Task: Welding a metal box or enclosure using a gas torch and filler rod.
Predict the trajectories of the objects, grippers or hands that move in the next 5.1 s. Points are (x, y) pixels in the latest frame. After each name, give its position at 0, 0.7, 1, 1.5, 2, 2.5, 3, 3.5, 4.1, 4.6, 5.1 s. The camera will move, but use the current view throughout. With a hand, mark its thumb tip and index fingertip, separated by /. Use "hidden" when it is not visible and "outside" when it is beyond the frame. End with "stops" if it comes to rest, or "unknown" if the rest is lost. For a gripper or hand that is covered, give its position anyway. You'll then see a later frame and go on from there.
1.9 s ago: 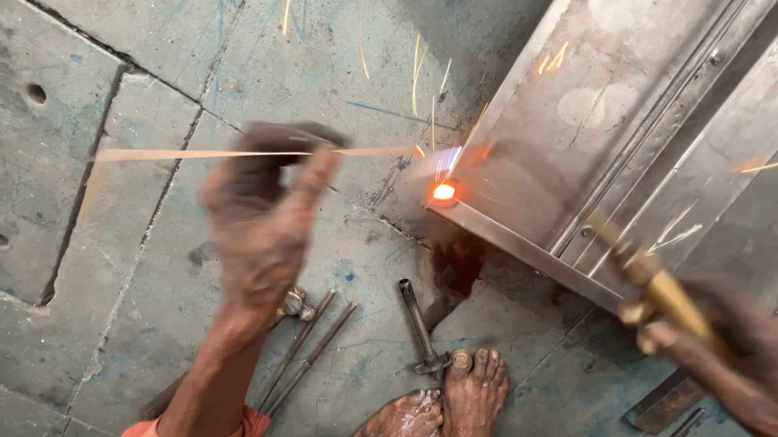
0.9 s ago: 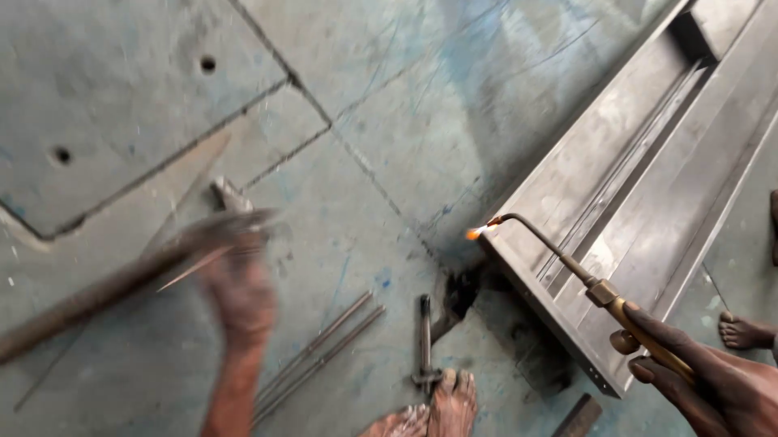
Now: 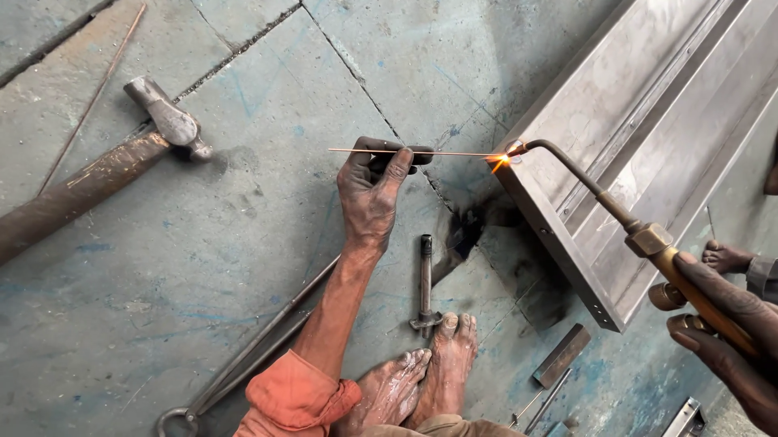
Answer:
brass gas welding torch: (648, 239) (653, 240) (656, 245) (658, 244) (661, 244) (658, 242) (660, 240) (668, 233) (658, 230) stops
right hand: (678, 328)/(685, 264) (681, 335)/(685, 268) (678, 336)/(682, 272) (682, 335)/(685, 272) (690, 331)/(686, 272) (687, 331)/(682, 270) (692, 298)/(689, 268) (695, 324)/(691, 264) (691, 323)/(683, 261) (690, 312)/(681, 256) (691, 314)/(685, 256)

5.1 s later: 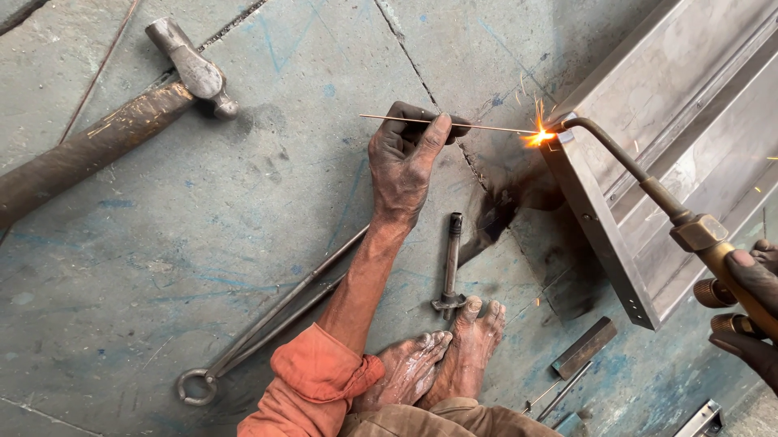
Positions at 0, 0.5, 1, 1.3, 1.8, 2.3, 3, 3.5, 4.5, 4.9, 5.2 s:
brass gas welding torch: (698, 232) (693, 230) (692, 231) (693, 232) (697, 234) (699, 233) (699, 234) (700, 233) (699, 231) (754, 237) (740, 231)
thin copper filler rod: (446, 124) (446, 123) (447, 124) (449, 124) (451, 123) (450, 124) (450, 125) (453, 124) (461, 115) (422, 124) (420, 122)
left hand: (444, 122)/(439, 131) (443, 122)/(438, 130) (447, 124)/(441, 131) (449, 123)/(444, 130) (452, 124)/(446, 131) (451, 123)/(444, 131) (452, 125)/(448, 133) (457, 123)/(452, 131) (466, 114)/(461, 123) (423, 122)/(418, 130) (427, 118)/(420, 127)
right hand: (715, 329)/(722, 270) (709, 327)/(715, 273) (707, 330)/(718, 273) (706, 335)/(717, 275) (708, 330)/(723, 286) (711, 333)/(725, 301) (711, 333)/(722, 311) (712, 327)/(721, 311) (719, 312)/(721, 306) (762, 332)/outside (777, 307)/(767, 292)

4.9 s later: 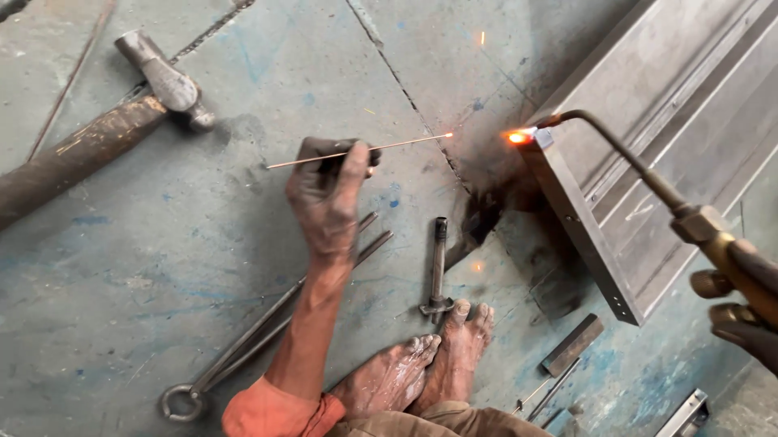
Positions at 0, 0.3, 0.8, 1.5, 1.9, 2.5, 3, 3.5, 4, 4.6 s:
brass gas welding torch: (697, 223) (685, 218) (757, 214) (690, 255) (688, 273) (701, 275) (707, 280) (708, 273) (701, 272) (708, 270)
thin copper filler rod: (360, 151) (358, 148) (360, 155) (407, 140) (421, 146) (420, 148) (424, 145) (422, 143) stops
left hand: (360, 148)/(356, 156) (364, 145)/(359, 152) (365, 151)/(362, 153) (401, 137)/(400, 140) (412, 144)/(412, 147) (416, 147)/(413, 147) (425, 149)/(419, 148) (424, 147)/(418, 143) (421, 141)/(414, 140) (421, 137)/(414, 136)
right hand: (713, 314)/(726, 256) (724, 288)/(716, 274) (745, 248)/(741, 284) (715, 319)/(724, 302) (703, 358)/(723, 336) (719, 369)/(743, 336) (714, 366)/(746, 336) (719, 367)/(747, 332) (717, 364)/(742, 335) (724, 367)/(751, 328)

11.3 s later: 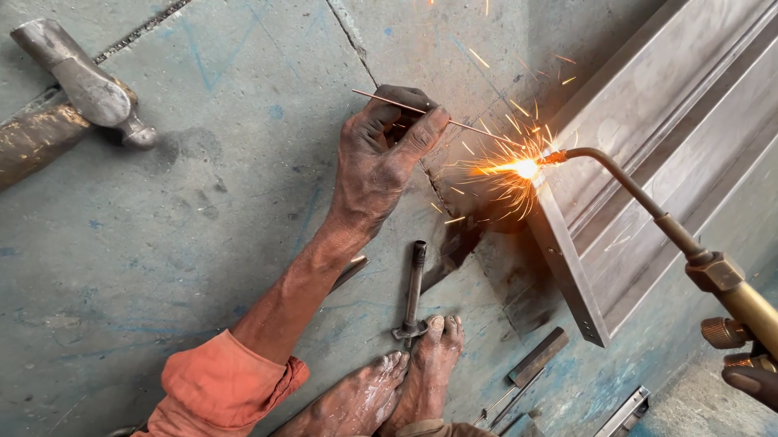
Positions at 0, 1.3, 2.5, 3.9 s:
brass gas welding torch: (714, 272) (703, 223) (661, 244) (583, 350)
thin copper filler rod: (435, 118) (446, 28) stops
ball-peen hammer with wooden handle: (36, 137) (396, 122) (435, 185) outside
left hand: (440, 123)/(436, 125) (398, 87)/(366, 103) (403, 191)/(381, 170) outside
right hand: (467, 422)/(487, 409) (397, 294)/(408, 287) (496, 290)/(484, 284) (378, 301)/(384, 289)

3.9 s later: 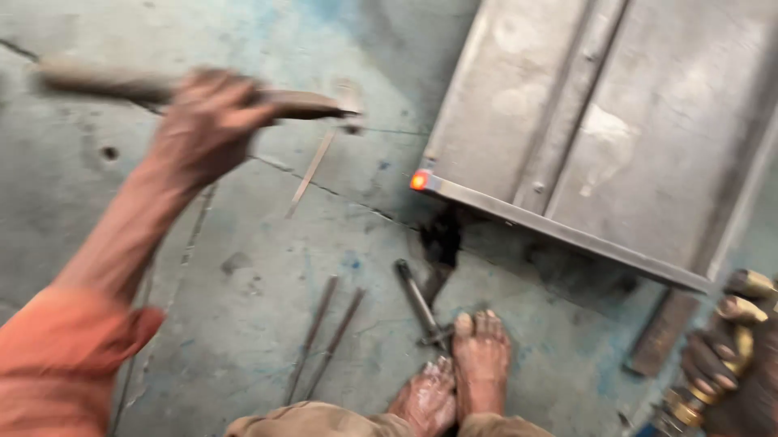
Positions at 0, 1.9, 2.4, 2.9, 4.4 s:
brass gas welding torch: (748, 310) hidden hidden outside (707, 282)
thin copper filler rod: (311, 172) (311, 172) (311, 172) (311, 172) (310, 228)
ball-peen hammer with wooden handle: (219, 97) outside stops
dark metal support block: hidden (497, 187) (461, 162) (429, 169) (396, 228)
left hand: (263, 116)/(270, 110) (494, 249)/(523, 247) (480, 232)/(498, 208) (479, 214)/(424, 166) (293, 255)/(294, 247)

